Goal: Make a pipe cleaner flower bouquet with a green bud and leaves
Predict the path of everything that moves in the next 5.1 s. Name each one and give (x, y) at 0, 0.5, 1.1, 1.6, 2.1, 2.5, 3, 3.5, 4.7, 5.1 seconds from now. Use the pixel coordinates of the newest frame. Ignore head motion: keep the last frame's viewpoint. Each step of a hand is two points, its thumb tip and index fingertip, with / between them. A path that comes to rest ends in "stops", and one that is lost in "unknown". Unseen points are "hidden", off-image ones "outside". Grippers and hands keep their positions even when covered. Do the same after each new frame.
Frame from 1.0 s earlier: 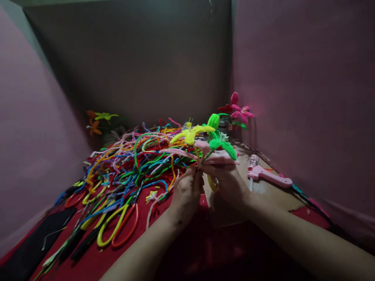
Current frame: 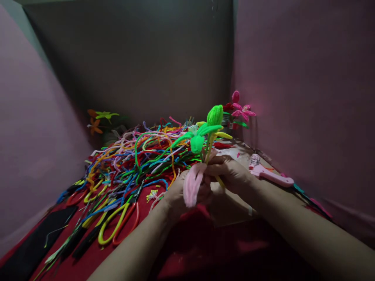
pipe cleaner flower bouquet: (204, 148) (207, 145) (209, 143) (213, 145) (217, 147) (211, 145) (215, 147) (209, 146) (219, 143) (218, 144)
left hand: (209, 173)/(205, 186) (202, 171)/(204, 174) (206, 174)/(205, 180) (207, 174)/(207, 178) (203, 171)/(206, 178) (209, 170)/(211, 177) (202, 172)/(204, 183) (208, 172)/(208, 183) (207, 169)/(208, 178) (208, 175)/(208, 175)
right hand: (204, 172)/(210, 172) (200, 169)/(203, 171) (206, 168)/(208, 175) (208, 165)/(209, 171) (204, 168)/(205, 168) (207, 168)/(211, 171) (202, 171)/(204, 175) (207, 169)/(206, 172) (209, 167)/(208, 176) (207, 179)/(207, 178)

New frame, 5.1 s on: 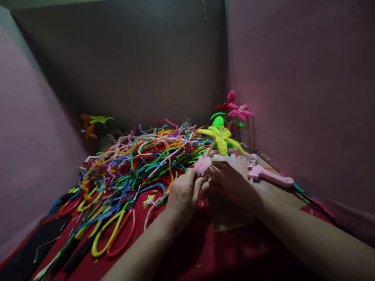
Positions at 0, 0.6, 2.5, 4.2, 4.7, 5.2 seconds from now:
pipe cleaner flower bouquet: (214, 145) (211, 146) (193, 145) (211, 140) (211, 145) (202, 139)
left hand: (205, 178)/(206, 178) (202, 171)/(202, 181) (193, 174)/(195, 174) (199, 174)/(198, 182) (197, 177)/(199, 176) (195, 169)/(195, 177)
right hand: (204, 182)/(204, 182) (202, 169)/(196, 174) unknown

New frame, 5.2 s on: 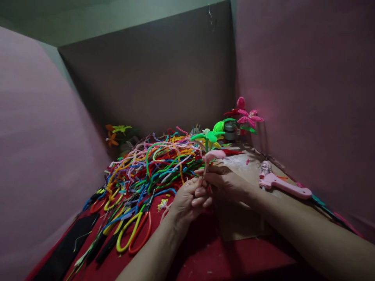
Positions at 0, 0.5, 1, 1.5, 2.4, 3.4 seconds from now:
pipe cleaner flower bouquet: (211, 148) (216, 151) (218, 148) (220, 148) (222, 162) (222, 168)
left hand: (205, 178)/(205, 185) (206, 181)/(208, 188) (204, 178)/(205, 187) (207, 181)/(209, 192) (219, 185)/(215, 198) (215, 183)/(215, 195)
right hand: (204, 177)/(202, 182) (202, 175)/(201, 183) (205, 180)/(198, 182) (208, 178)/(203, 180) (212, 187)/(215, 194) (222, 177)/(222, 185)

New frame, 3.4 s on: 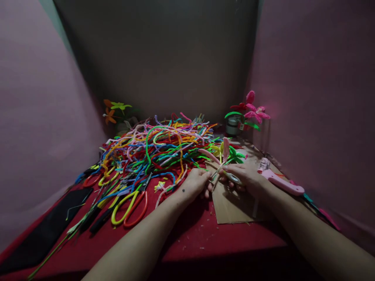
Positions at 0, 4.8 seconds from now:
scissors with red and yellow handles: (134, 203) (166, 194)
left hand: (215, 172)/(213, 183) (179, 188)/(176, 194)

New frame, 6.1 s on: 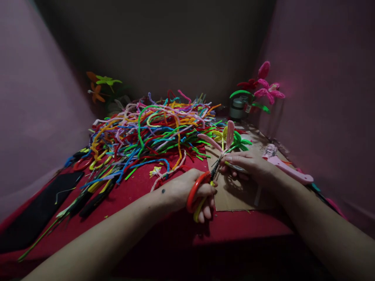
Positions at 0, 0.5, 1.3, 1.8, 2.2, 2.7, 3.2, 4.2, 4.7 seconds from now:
pipe cleaner flower bouquet: (229, 144) (227, 147) (228, 145) (230, 145) (230, 145) (228, 145) (234, 142) (233, 113) (216, 127)
scissors with red and yellow handles: (204, 190) (186, 188) (181, 197) stops
yellow tape roll: (236, 166) (237, 165) (238, 171) (237, 172) (236, 166) (245, 167) (240, 185) (245, 185) (245, 185)
left hand: (219, 193)/(217, 209) (203, 189)/(196, 194) (225, 167)/(227, 162) (225, 170)/(227, 169) (232, 174)/(228, 177) (219, 173)/(219, 177) (217, 164)/(218, 171) (211, 147)/(211, 145) (208, 145)/(214, 138)
right hand: (224, 160)/(221, 167) (229, 159)/(222, 166) (230, 166)/(222, 166) (229, 168)/(218, 168) (229, 170)/(223, 157) (237, 172)/(231, 160) (233, 176)/(227, 179) (219, 144)/(221, 150) (211, 151)/(211, 157)

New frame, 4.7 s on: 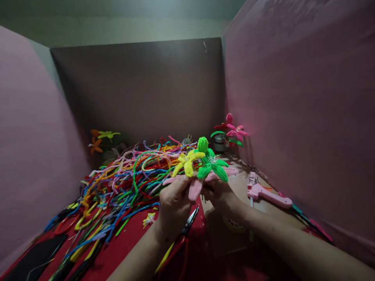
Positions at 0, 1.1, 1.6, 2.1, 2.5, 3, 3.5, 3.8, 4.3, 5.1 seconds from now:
pipe cleaner flower bouquet: (200, 169) (208, 162) (203, 161) (199, 166) (196, 168) (201, 166) (205, 165) (204, 165) (211, 160) (214, 163)
left hand: (196, 185)/(199, 179) (196, 196)/(208, 180) (183, 178)/(188, 168) (186, 176)/(186, 168) (190, 176)/(189, 178) (180, 176)/(181, 166) (181, 176)/(183, 169) (177, 177)/(182, 171) (195, 182)/(193, 183) (205, 192)/(208, 198)
right hand: (201, 188)/(202, 195) (203, 183)/(204, 190) (203, 178)/(207, 186) (203, 184)/(208, 190) (197, 191)/(205, 196) (201, 186)/(210, 193) (205, 185)/(209, 192) (201, 188)/(207, 196) (203, 181)/(211, 184) (203, 186)/(206, 193)

